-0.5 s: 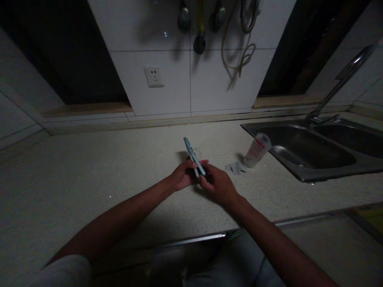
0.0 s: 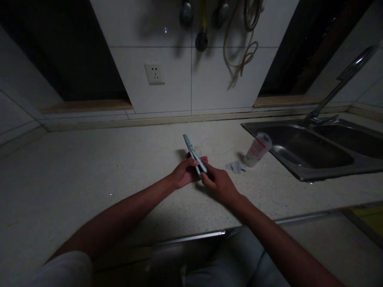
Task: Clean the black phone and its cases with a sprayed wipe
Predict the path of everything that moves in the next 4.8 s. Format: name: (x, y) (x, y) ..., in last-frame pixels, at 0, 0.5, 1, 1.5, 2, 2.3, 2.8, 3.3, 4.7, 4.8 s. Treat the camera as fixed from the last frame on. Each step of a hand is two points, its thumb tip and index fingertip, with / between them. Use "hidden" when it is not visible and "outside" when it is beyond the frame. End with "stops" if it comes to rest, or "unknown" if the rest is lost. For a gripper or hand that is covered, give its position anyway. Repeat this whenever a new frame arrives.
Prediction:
black phone: (193, 158) (193, 159) (191, 158) (190, 159) (189, 162) (188, 164) (190, 168) (191, 173) (190, 158) (189, 159)
teal phone case: (196, 155) (195, 154) (193, 155) (191, 156) (188, 157) (189, 159) (189, 162) (191, 161) (209, 155) (210, 156)
left hand: (199, 164)/(199, 157) (198, 164)/(195, 154) (197, 163)/(194, 153) (194, 165)/(194, 153) (193, 167)/(195, 151) (191, 169)/(196, 151) (189, 172)/(198, 154) (186, 169)/(199, 159) (196, 161)/(188, 147) (194, 164)/(188, 146)
right hand: (201, 175)/(198, 168) (201, 176)/(197, 171) (201, 176)/(197, 172) (201, 177)/(196, 172) (203, 177)/(196, 170) (204, 179)/(196, 171) (205, 182)/(196, 169) (205, 178)/(200, 170) (218, 156)/(217, 154) (219, 156)/(218, 152)

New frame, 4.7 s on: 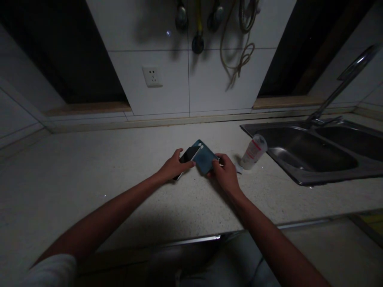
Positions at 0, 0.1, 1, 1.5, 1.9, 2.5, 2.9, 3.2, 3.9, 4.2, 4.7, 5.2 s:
right hand: (213, 158)/(213, 156) (214, 159)/(214, 155) (211, 163)/(211, 157) (212, 163)/(211, 157) (212, 164)/(211, 157) stops

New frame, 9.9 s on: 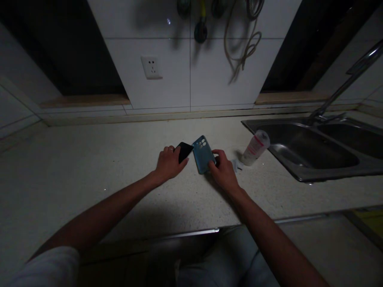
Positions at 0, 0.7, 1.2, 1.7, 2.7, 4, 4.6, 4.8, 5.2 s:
left hand: (187, 158)/(179, 148) (187, 158)/(179, 147) (187, 158)/(179, 148) (187, 158)/(180, 148) (187, 158)/(179, 147) (196, 163)/(186, 146) (198, 157)/(185, 146) stops
right hand: (210, 161)/(210, 153) (210, 161)/(210, 153) (210, 161)/(210, 153) (210, 161)/(210, 153) (211, 161)/(211, 153) (205, 163)/(204, 153) (194, 173)/(201, 150) (194, 174)/(200, 150) (197, 168)/(198, 153)

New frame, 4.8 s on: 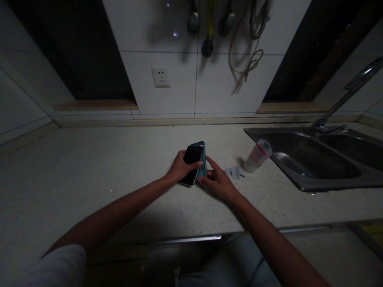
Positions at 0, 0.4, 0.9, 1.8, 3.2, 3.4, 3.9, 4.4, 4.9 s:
black phone: (191, 164) (192, 164) (190, 166) (188, 168) (174, 172) (173, 174) (170, 171) (170, 172) (160, 176)
teal phone case: (202, 161) (204, 164) (203, 169) (202, 170) (199, 177) (197, 178) (193, 177) (191, 175) (191, 175)
small white wipe: (235, 172) (235, 172) (235, 172) (235, 172) (235, 172) (235, 172) (235, 172) (235, 172) (229, 178)
left hand: (202, 163)/(189, 152) (202, 162)/(189, 152) (201, 161)/(188, 153) (195, 159)/(192, 156) (183, 161)/(177, 155) (183, 161)/(175, 155) (187, 167)/(174, 156) (186, 167)/(175, 162) (191, 160)/(180, 153)
right hand: (198, 179)/(204, 156) (202, 173)/(202, 158) (203, 172)/(201, 161) (209, 169)/(207, 163) (212, 176)/(213, 169) (211, 177)/(212, 170) (212, 176)/(210, 170) (229, 176)/(230, 168) (238, 172)/(235, 174)

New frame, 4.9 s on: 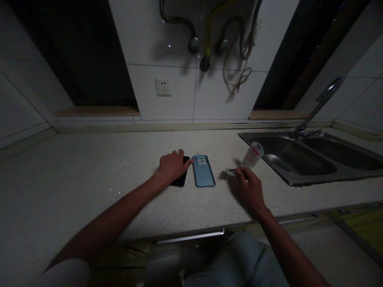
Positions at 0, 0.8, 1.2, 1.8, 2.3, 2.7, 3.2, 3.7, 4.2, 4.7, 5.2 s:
black phone: (181, 173) (181, 173) (181, 173) (179, 170) (183, 160) (189, 163) (196, 159) (201, 162) (200, 163) (199, 158) (193, 165)
teal phone case: (203, 171) (203, 171) (203, 171) (203, 171) (204, 170) (202, 165) (198, 162) (201, 165) (200, 166) (199, 161) (193, 167)
small white wipe: (231, 172) (217, 178) (223, 180) (228, 176) (230, 175) stops
left hand: (194, 161)/(183, 156) (218, 179)/(218, 177) (208, 168)/(207, 169) (189, 172)/(180, 162) (192, 159)/(190, 155) (190, 161)/(192, 158) (194, 159)/(193, 151) (191, 153)/(197, 154) (192, 155)/(193, 157) (191, 151)/(200, 156) (188, 151)/(197, 159)
right hand: (237, 171)/(234, 173) (223, 174)/(220, 176) (233, 171)/(231, 177) (236, 171)/(238, 168) (210, 171)/(213, 173) (204, 160)/(203, 160) (200, 163)/(199, 159) (199, 167)/(199, 160) (198, 167)/(198, 161) (204, 161)/(200, 162) (211, 155)/(206, 164)

